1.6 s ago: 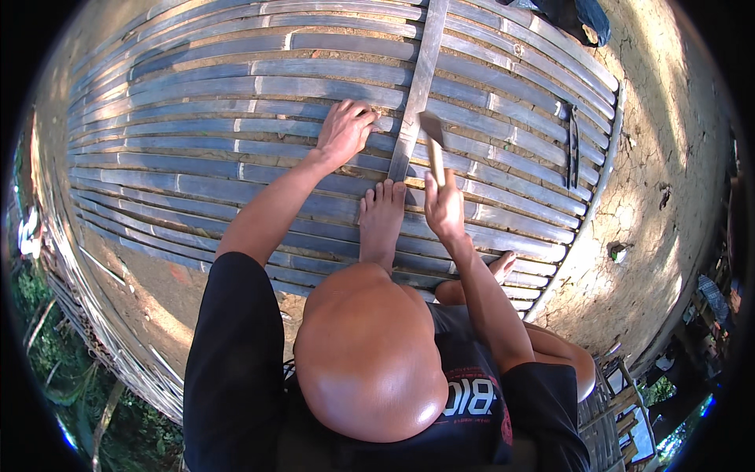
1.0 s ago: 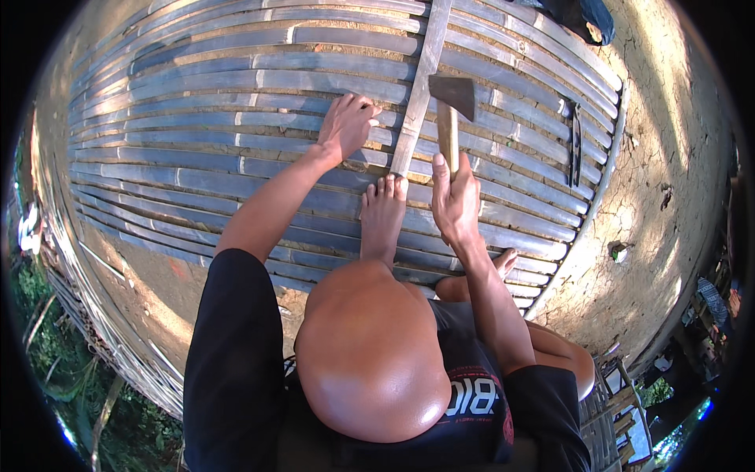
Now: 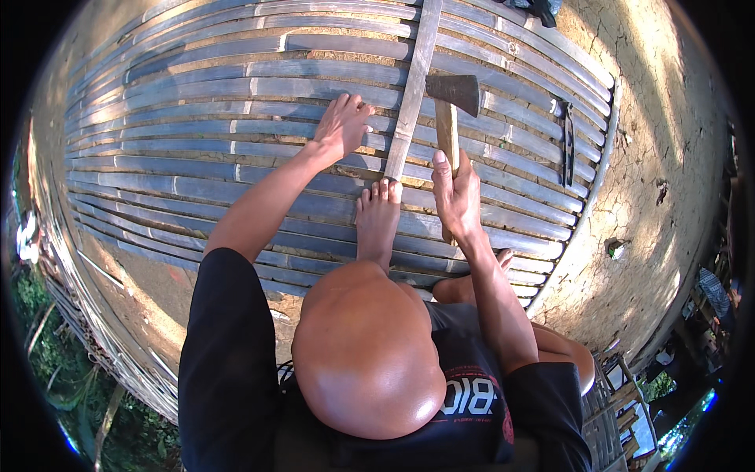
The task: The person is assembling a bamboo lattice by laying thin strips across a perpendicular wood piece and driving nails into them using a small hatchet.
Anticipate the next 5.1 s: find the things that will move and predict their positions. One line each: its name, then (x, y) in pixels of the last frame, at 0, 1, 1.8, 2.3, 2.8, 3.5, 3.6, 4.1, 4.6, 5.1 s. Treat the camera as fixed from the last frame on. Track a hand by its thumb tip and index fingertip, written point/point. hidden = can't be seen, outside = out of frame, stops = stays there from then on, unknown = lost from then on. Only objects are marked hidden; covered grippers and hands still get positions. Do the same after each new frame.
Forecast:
small hatchet with wooden handle: (447, 122) (433, 137) (432, 138) (438, 131) (424, 149) (513, 142) (536, 161) (523, 243) (524, 211) (519, 209)
left hand: (363, 125)/(369, 109) (370, 125)/(367, 113) (353, 117)/(353, 106) (350, 141)/(355, 119) (350, 146)/(357, 122) (373, 131)/(379, 114) (381, 129)/(386, 113) (373, 123)/(379, 110) (371, 120)/(363, 114) (356, 126)/(345, 119)
right hand: (439, 153)/(440, 166) (429, 166)/(439, 173) (430, 165)/(439, 171) (429, 159)/(433, 164) (424, 170)/(433, 179) (515, 168)/(521, 181) (539, 186)/(544, 199) (517, 262)/(518, 263) (520, 224)/(516, 230) (516, 224)/(514, 232)

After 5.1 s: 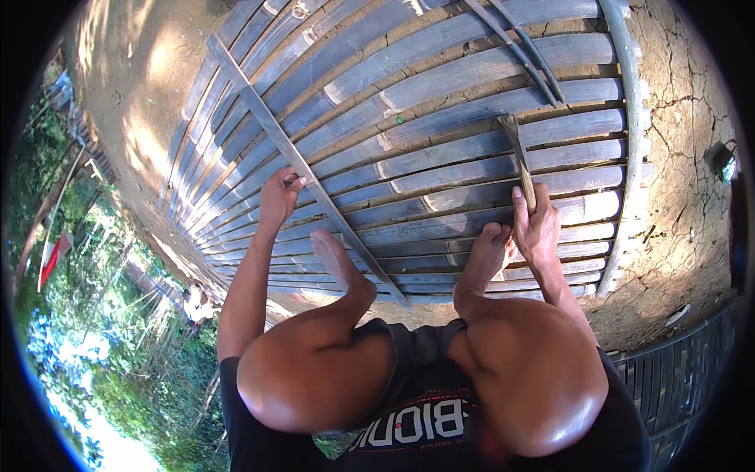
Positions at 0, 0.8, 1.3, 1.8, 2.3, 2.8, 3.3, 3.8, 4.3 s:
small hatchet with wooden handle: (520, 159) (535, 146) (330, 181) (285, 192) (425, 145) (528, 164) (521, 173) (523, 184) (519, 200)
left hand: (304, 177)/(301, 170) (304, 179)/(298, 165) (376, 232)/(354, 204) (382, 236)/(355, 205) (351, 221)/(336, 198) (313, 173)/(305, 160) (307, 170)/(304, 161) (316, 162)/(285, 143) (325, 166)/(292, 147)
right hand: (515, 188)/(525, 195) (526, 177)/(535, 188) (364, 207)/(376, 187) (311, 212)/(320, 191) (442, 178)/(457, 166) (520, 201)/(534, 193) (518, 205)/(536, 190) (536, 196)/(556, 181) outside

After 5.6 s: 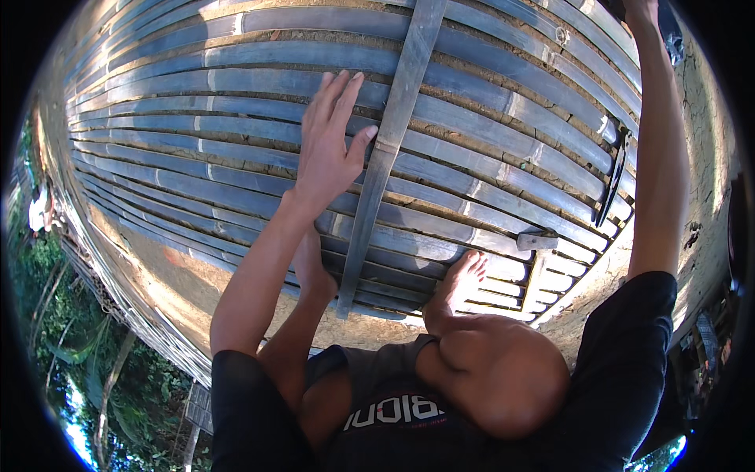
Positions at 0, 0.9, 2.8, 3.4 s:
black and gray plastic bag: (663, 28) hidden outside outside
left hand: (381, 138)/(364, 83) (364, 199)/(315, 129) (408, 181)/(365, 121) (412, 200)/(366, 137)

